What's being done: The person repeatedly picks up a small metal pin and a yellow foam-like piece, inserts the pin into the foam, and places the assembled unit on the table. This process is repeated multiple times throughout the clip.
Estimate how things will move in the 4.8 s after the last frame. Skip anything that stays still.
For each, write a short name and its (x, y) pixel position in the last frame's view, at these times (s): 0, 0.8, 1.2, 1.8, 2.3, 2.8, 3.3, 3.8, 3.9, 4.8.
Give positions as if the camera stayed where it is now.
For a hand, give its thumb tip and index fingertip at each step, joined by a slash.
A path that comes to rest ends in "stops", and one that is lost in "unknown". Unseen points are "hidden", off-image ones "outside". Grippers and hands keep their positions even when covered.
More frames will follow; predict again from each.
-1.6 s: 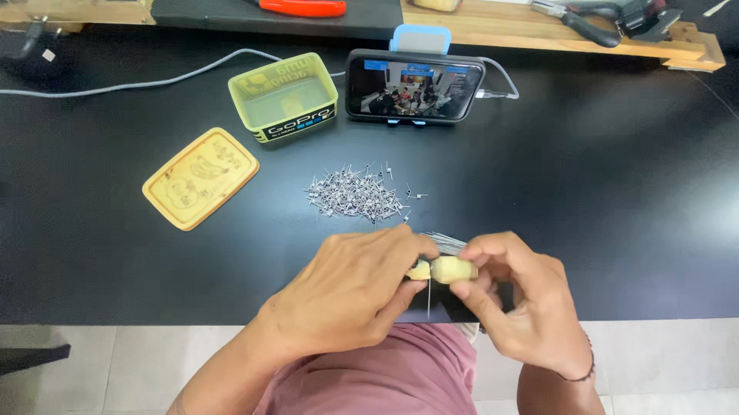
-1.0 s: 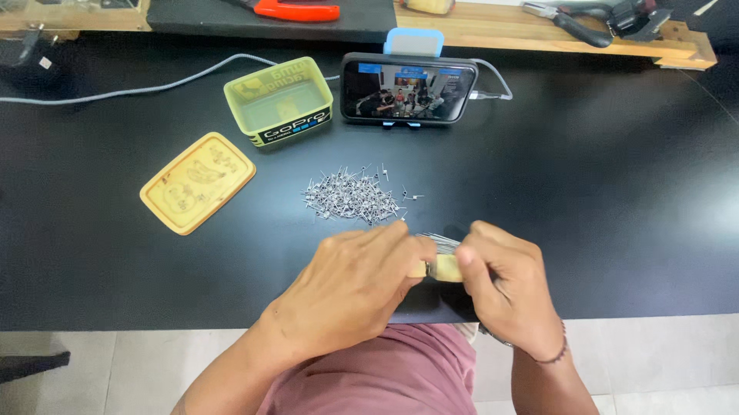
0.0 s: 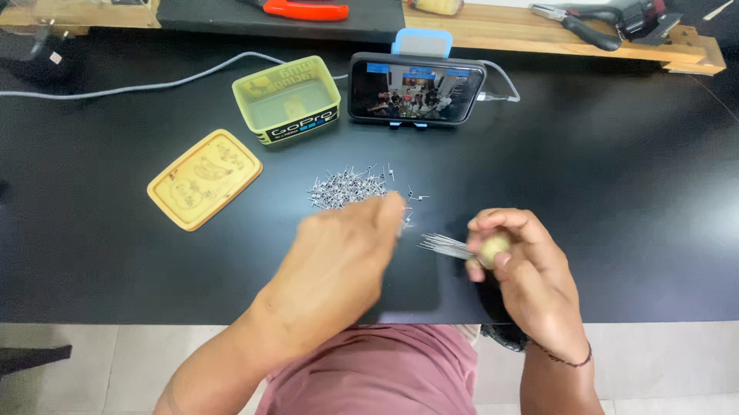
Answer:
black-handled winding tool with yellow tip and metal rod: (416, 276) (397, 287) (419, 324) (412, 295) (404, 278) (408, 275) (412, 274) (428, 282) (424, 276) (423, 272)
rounded yellowish wooden twisting handle: (493, 250) (527, 287) (515, 283) (496, 276) (479, 269) (466, 276) (449, 274) (456, 278) (455, 273) (458, 270)
thin metal wire pin: hidden (457, 265) (435, 323) (427, 299) (424, 285) (422, 278) (428, 289) (436, 293) (434, 291) (432, 250)
left hand: (350, 256)/(380, 239) (398, 304)/(405, 281) (418, 331)/(422, 317) (409, 306)/(429, 290) (409, 296)/(418, 275) (413, 290)/(421, 270) (417, 285)/(420, 273) (425, 287)/(445, 265) (423, 280)/(444, 262) (441, 301)/(432, 245)
right hand: (500, 251)/(481, 229) (486, 264)/(474, 251) (464, 285)/(447, 303) (464, 283)/(441, 293) (486, 283)/(481, 275) (471, 294)/(475, 277) (456, 283)/(456, 261) (463, 274)/(456, 245) (455, 289)/(468, 274) (462, 272)/(461, 257)

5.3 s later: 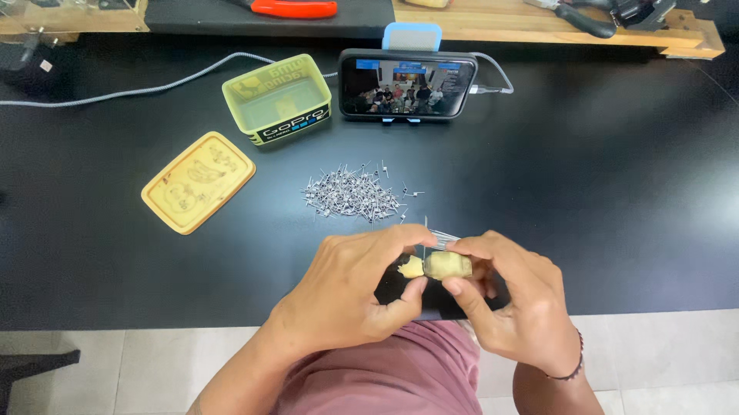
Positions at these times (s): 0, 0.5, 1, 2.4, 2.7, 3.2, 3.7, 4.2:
black-handled winding tool with yellow tip and metal rod: (411, 267) (417, 283) (416, 275) (409, 267) (343, 212) (353, 223) (404, 322) (404, 310)
rounded yellowish wooden twisting handle: (448, 266) (446, 283) (448, 274) (449, 262) (504, 264) hidden hidden hidden
thin metal wire pin: (425, 244) (426, 299) (429, 274) (423, 261) hidden hidden hidden hidden
left hand: (416, 280)/(429, 244) (417, 289)/(457, 264) (414, 288)/(422, 265) (411, 277)/(404, 262) (366, 245)/(329, 210) (379, 250)/(351, 212) (405, 332)/(412, 313) (405, 320)/(417, 303)
right hand: (448, 278)/(450, 255) (461, 266)/(441, 270) (467, 255)/(475, 285) (449, 272)/(450, 250) (475, 250)/(461, 249) (479, 250)/(476, 252) (455, 281)/(436, 295) (452, 281)/(433, 297)

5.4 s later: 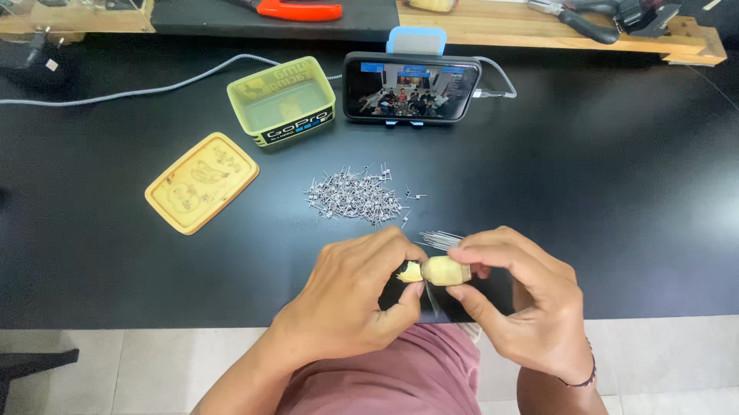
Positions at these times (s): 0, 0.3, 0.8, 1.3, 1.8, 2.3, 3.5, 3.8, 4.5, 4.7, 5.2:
black-handled winding tool with yellow tip and metal rod: (410, 272) (428, 287) (423, 275) (421, 269) (420, 266) (391, 238) (366, 243) (358, 244) (361, 257) stops
rounded yellowish wooden twisting handle: (446, 271) (457, 285) (453, 274) (450, 268) (451, 264) (492, 242) (523, 261) (530, 266) (556, 260) stops
thin metal wire pin: (430, 294) (435, 258) (435, 273) (431, 267) (430, 264) hidden hidden hidden hidden hidden hidden
thin metal wire pin: hidden hidden hidden hidden hidden hidden hidden (481, 229) (514, 230) stops
left hand: (415, 283)/(415, 269) (420, 289)/(457, 267) (425, 277)/(434, 267) (415, 270)/(444, 250) (414, 256)/(416, 263) (387, 252)/(385, 229) (372, 259)/(361, 238) (364, 257)/(354, 238) (366, 269)/(360, 246) (367, 271)/(361, 248) (368, 271)/(362, 252)
right hand: (449, 282)/(453, 258) (472, 261)/(479, 297) (472, 253)/(482, 293) (471, 242)/(488, 289) (471, 238)/(475, 291) (498, 248)/(477, 224) (470, 254)/(469, 252) (497, 241)/(492, 237) (523, 234)/(516, 230) (525, 234)/(519, 232) (529, 232)/(522, 230)

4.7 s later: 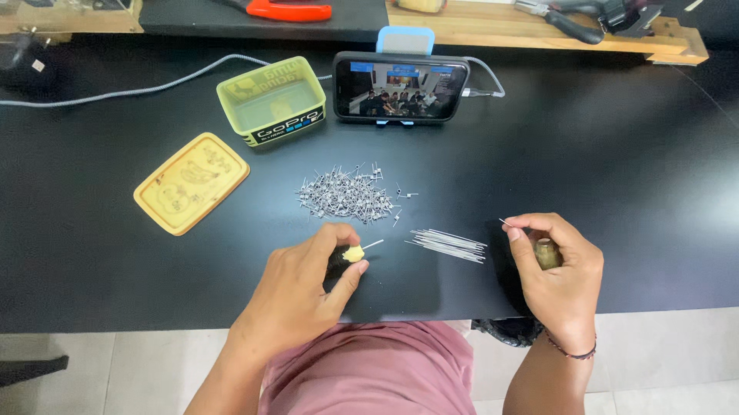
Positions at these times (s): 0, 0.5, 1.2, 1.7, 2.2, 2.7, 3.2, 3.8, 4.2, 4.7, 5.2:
black-handled winding tool with yellow tip and metal rod: (354, 254) (354, 255) (356, 254) (355, 254) (342, 258) (385, 319) (388, 315) (378, 273) (385, 267) (391, 269) (408, 277)
rounded yellowish wooden twisting handle: (547, 254) (550, 253) (550, 254) (549, 253) (543, 258) hidden hidden hidden (447, 266) (425, 266) (433, 271)
thin metal wire pin: (506, 222) (507, 223) (508, 221) (507, 219) (502, 229) (426, 320) (403, 318) (400, 278) (403, 271) (407, 275) (412, 274)
left hand: (359, 267)/(352, 244) (360, 267)/(353, 248) (361, 268)/(355, 247) (361, 266)/(355, 247) (355, 271)/(338, 245) (385, 323)/(390, 314) (388, 322)/(395, 310) (375, 287)/(392, 269) (383, 283)/(396, 262) (395, 278)/(401, 262) (402, 283)/(422, 260)
right hand: (515, 229)/(508, 227) (518, 227)/(511, 224) (519, 228)/(511, 226) (518, 228)/(512, 227) (511, 234)/(507, 237) (440, 289)/(430, 301) (436, 286)/(416, 301) (432, 297)/(410, 282) (443, 285)/(449, 258) (430, 277)/(433, 256) (442, 262)/(428, 243)

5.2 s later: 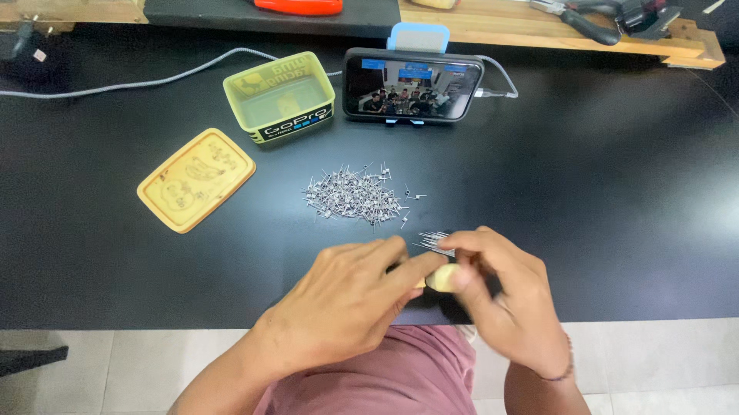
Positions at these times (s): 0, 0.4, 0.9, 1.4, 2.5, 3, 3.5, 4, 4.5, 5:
black-handled winding tool with yellow tip and metal rod: (419, 284) (421, 282) (412, 273) (406, 266) (412, 267) (410, 272) (350, 211) (360, 227) (351, 236) (361, 268)
rounded yellowish wooden twisting handle: (445, 278) (449, 280) (443, 272) (441, 264) (444, 265) (446, 267) (499, 283) (508, 285) (517, 286) (525, 288)
thin metal wire pin: (424, 281) (428, 280) (422, 271) (420, 276) (424, 264) (423, 265) hidden hidden hidden hidden
left hand: (413, 290)/(434, 267) (415, 286)/(445, 263) (404, 276)/(423, 260) (406, 276)/(421, 229) (408, 265)/(415, 258) (410, 285)/(403, 265) (367, 244)/(333, 204) (387, 258)/(359, 215) (372, 262)/(347, 211) (374, 285)/(366, 252)
right hand: (455, 269)/(440, 249) (465, 252)/(483, 290) (463, 246)/(472, 292) (447, 276)/(451, 251) (461, 252)/(465, 281) (454, 271)/(450, 253) (465, 267)/(454, 267) (472, 261)/(473, 261) (468, 265)/(471, 258) (491, 265)/(483, 263)

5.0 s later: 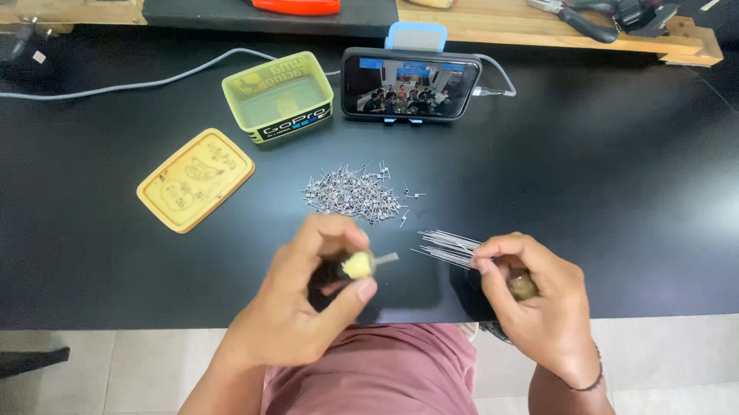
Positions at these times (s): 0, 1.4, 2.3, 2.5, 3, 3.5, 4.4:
black-handled winding tool with yellow tip and metal rod: (357, 265) (388, 273) (401, 269) (415, 275) (412, 271) (407, 266) (399, 260)
rounded yellowish wooden twisting handle: (522, 285) (466, 265) (436, 267) (444, 274) (441, 267) (447, 268) (456, 252)
thin metal wire pin: (456, 258) (413, 279) (415, 301) (426, 272) (421, 265) (418, 262) (413, 255)
left hand: (370, 283)/(361, 249) (397, 290)/(401, 268) (404, 284)/(405, 264) (411, 285)/(431, 259) (413, 272)/(432, 257) (404, 271)/(436, 257) (399, 275)/(396, 249)
right hand: (487, 262)/(480, 260) (474, 277)/(470, 285) (439, 277)/(446, 254) (459, 253)/(478, 296) (457, 243)/(460, 288) (466, 237)/(457, 289) (467, 259)/(459, 252)

